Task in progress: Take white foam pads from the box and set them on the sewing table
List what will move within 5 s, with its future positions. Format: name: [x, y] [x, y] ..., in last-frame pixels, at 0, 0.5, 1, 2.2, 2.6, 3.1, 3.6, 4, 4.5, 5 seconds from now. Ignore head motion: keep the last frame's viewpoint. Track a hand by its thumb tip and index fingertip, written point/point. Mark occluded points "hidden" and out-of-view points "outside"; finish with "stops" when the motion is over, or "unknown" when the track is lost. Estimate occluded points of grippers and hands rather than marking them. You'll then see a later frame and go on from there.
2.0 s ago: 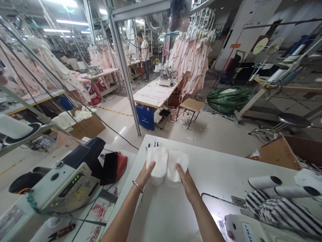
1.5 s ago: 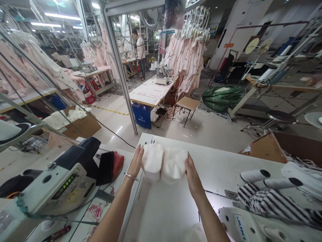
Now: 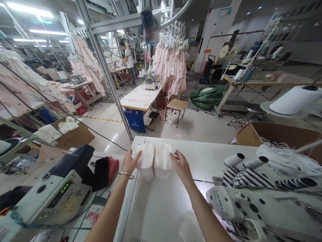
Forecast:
small stack of white foam pads: hidden hidden hidden hidden hidden [141, 156] [136, 155] [132, 196] [131, 158] [132, 173]
left hand: [141, 151]/[136, 149] [143, 156]/[141, 162] [142, 158]/[142, 163] [141, 157]/[141, 162] [140, 157]/[140, 161] [140, 156]/[140, 160] [134, 157]/[134, 154] [126, 194]/[131, 186] [129, 160]/[129, 156] [129, 175]/[129, 169]
right hand: [169, 153]/[172, 150] [165, 157]/[166, 161] [165, 156]/[167, 160] [178, 162]/[179, 164] [157, 157]/[156, 157] [147, 156]/[147, 157] [146, 155]/[145, 154] [145, 189]/[143, 186] [168, 152]/[169, 153] [166, 158]/[169, 156]

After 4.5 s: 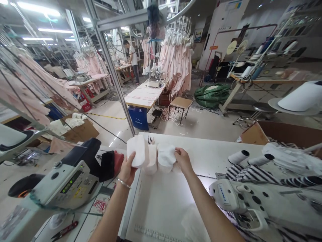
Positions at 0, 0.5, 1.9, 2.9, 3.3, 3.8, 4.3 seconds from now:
small stack of white foam pads: [137, 151] [137, 165] [148, 188] stops
thin bluish-white pad: [167, 155] [166, 155] [187, 172] outside outside stops
loose pile of white foam pads: [193, 222] [193, 222] [193, 222] [193, 222] [193, 222] outside outside
left hand: [135, 152]/[135, 148] [135, 166]/[135, 161] [142, 194]/[135, 183] unknown
right hand: [173, 147]/[173, 147] [170, 152]/[173, 150] [194, 171]/[191, 162] outside outside [206, 230]/[208, 229] outside

